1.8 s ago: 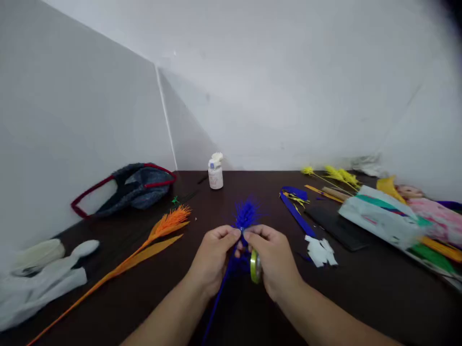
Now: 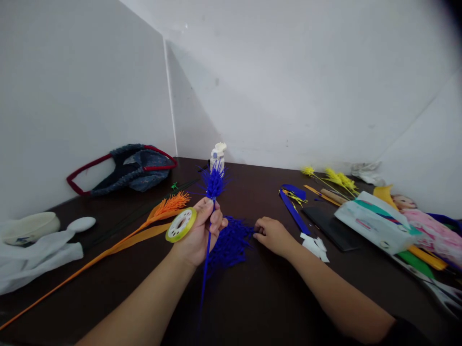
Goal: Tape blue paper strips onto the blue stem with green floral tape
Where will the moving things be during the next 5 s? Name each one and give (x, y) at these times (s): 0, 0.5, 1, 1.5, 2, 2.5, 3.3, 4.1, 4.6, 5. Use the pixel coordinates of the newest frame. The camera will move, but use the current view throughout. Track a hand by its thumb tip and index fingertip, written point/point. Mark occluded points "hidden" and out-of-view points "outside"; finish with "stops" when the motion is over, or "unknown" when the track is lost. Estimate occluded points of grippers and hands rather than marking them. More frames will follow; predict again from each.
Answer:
blue paper wheat stem: (213, 207) (214, 205) (214, 207) (219, 209) (221, 210) (222, 208) (230, 218) (230, 218) (220, 211) (223, 211)
yellow-green tape roll: (180, 225) (182, 225) (181, 227) (186, 227) (188, 228) (202, 237) (250, 248) (246, 250) (252, 243) (207, 261)
small blue paper strip: hidden (264, 211) (234, 201) (223, 204) (224, 201) hidden hidden hidden hidden hidden
left hand: (216, 201)/(216, 208) (217, 202)/(219, 208) (218, 204)/(219, 212) (220, 206)/(219, 213) (222, 207)/(220, 215) (226, 211)/(217, 221) (229, 214)/(225, 225) (235, 217)/(230, 230) (226, 209)/(225, 219) (225, 207)/(223, 217)
right hand: (257, 236)/(255, 234) (263, 208)/(257, 202) (236, 198)/(235, 197) (224, 204)/(226, 202) (226, 202)/(228, 200) (231, 209)/(228, 215) (230, 217)/(235, 225) (229, 217)/(240, 225) (238, 216)/(244, 222) (211, 251)/(219, 241)

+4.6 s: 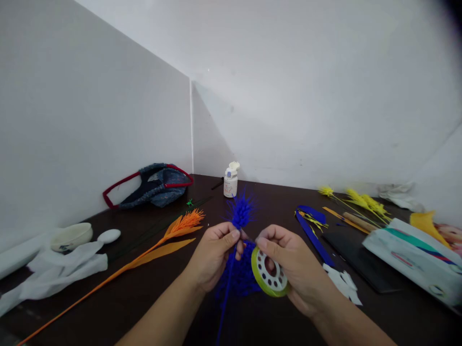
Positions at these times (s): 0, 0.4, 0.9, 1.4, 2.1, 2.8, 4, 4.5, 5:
blue paper wheat stem: (238, 233) (240, 232) (228, 225) (229, 225) (235, 228) (237, 231) (240, 235) (243, 237) (255, 252)
yellow-green tape roll: (271, 270) (225, 285) (197, 250) (199, 248) (203, 253) (203, 253) (205, 254) (232, 284) (276, 289)
small blue paper strip: hidden hidden hidden (267, 263) (260, 226) (253, 226) (243, 229) hidden hidden
left hand: (244, 231)/(242, 242) (242, 229)/(240, 238) (232, 222)/(233, 231) (231, 218)/(233, 228) (237, 226)/(241, 235) (238, 225)/(243, 238) (242, 228)/(241, 244) (243, 237)/(236, 249) (256, 245)/(252, 262)
right hand: (255, 239)/(262, 246) (230, 274)/(236, 265) (267, 234)/(259, 233) (273, 268)/(264, 267) (260, 225)/(258, 223) (253, 229)/(251, 222) (246, 228)/(245, 229) (248, 240)/(248, 244) (257, 252)/(260, 254)

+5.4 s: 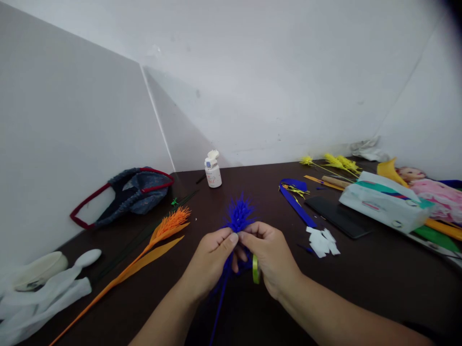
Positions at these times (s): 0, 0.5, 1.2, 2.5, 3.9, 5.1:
blue paper wheat stem: (236, 235) (228, 235) hidden (204, 219) (207, 221) (207, 221)
yellow-green tape roll: (256, 267) (257, 269) hidden (173, 260) stops
small blue paper strip: hidden hidden hidden hidden (267, 235) (219, 212)
left hand: (239, 232)/(240, 252) (229, 227)/(235, 246) unknown
right hand: (237, 233)/(244, 240) (239, 237)/(242, 241) (163, 308)/(179, 281) (267, 234)/(264, 233) (272, 235)/(270, 237) (218, 214)/(218, 213)

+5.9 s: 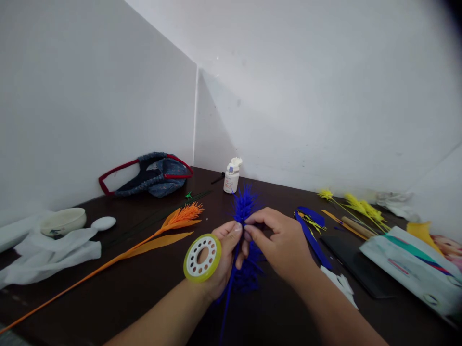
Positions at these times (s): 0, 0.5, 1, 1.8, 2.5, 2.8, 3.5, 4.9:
blue paper wheat stem: (242, 228) (241, 228) (244, 233) (250, 236) (252, 241) (255, 240) (253, 239) (226, 220)
yellow-green tape roll: (203, 258) (207, 264) (260, 281) (277, 284) (275, 292) (274, 294) (268, 287) (189, 259)
left hand: (243, 222)/(246, 246) (245, 225)/(246, 243) (247, 234)/(235, 250) (249, 230)/(249, 249) (253, 233)/(252, 261) (257, 239)/(255, 258) (255, 231)/(251, 245) (229, 216)/(226, 224)
right hand: (250, 226)/(244, 229) (249, 224)/(250, 220) (245, 238)/(248, 238) (253, 237)/(257, 241) (254, 240)/(261, 248) (256, 237)/(266, 256) (254, 238)/(260, 247) (271, 268)/(264, 271)

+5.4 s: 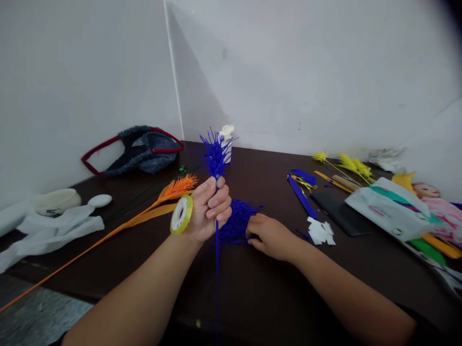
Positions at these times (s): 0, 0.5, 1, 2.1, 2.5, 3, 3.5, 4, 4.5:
blue paper wheat stem: (217, 185) (221, 185) (223, 186) (225, 186) (226, 188) (240, 201) (242, 202) (244, 199) (232, 188)
yellow-green tape roll: (181, 214) (186, 215) (186, 217) (185, 218) (208, 234) (253, 228) (258, 232) (258, 230) (247, 232)
small blue paper strip: hidden (264, 189) (249, 177) (227, 180) hidden hidden hidden hidden hidden
left hand: (219, 178)/(220, 186) (223, 181)/(226, 188) (223, 181)/(227, 189) (227, 181)/(229, 191) (232, 186)/(228, 197) (240, 196)/(234, 210) (244, 192)/(243, 212) (244, 197)/(243, 211) (233, 185)/(233, 196)
right hand: (252, 241)/(248, 243) (265, 187)/(258, 179) (250, 176)/(249, 173) (234, 181)/(226, 178) (245, 182)/(247, 180) (242, 203)/(246, 205) (244, 199)/(251, 208) (244, 200)/(250, 203) (240, 203)/(239, 191)

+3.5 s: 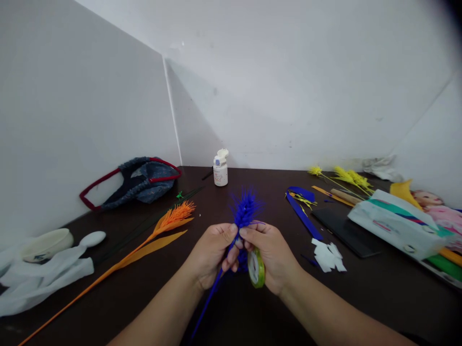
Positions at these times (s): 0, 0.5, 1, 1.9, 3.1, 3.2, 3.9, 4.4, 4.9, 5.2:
blue paper wheat stem: (238, 233) (240, 229) (227, 218) (220, 216) (212, 213) (212, 214) (215, 216) (218, 217) stops
yellow-green tape roll: (256, 267) (257, 265) (244, 269) (189, 267) (183, 259) (183, 259) (187, 262) stops
small blue paper strip: hidden hidden hidden hidden (261, 218) (257, 221) (229, 204) (224, 209) stops
left hand: (239, 222)/(240, 244) (240, 228)/(240, 242) (228, 215)/(228, 228) (219, 213)/(221, 222) (214, 213)/(215, 215) (213, 212)/(215, 215) (215, 210)/(218, 218) (217, 213)/(218, 224) (220, 212)/(222, 223) (221, 212)/(223, 223)
right hand: (239, 230)/(248, 238) (240, 230)/(246, 234) (235, 235)/(234, 221) (204, 295)/(192, 255) (260, 222)/(251, 217) (257, 220)/(252, 217) (231, 204)/(230, 203) (228, 211)/(226, 209) stops

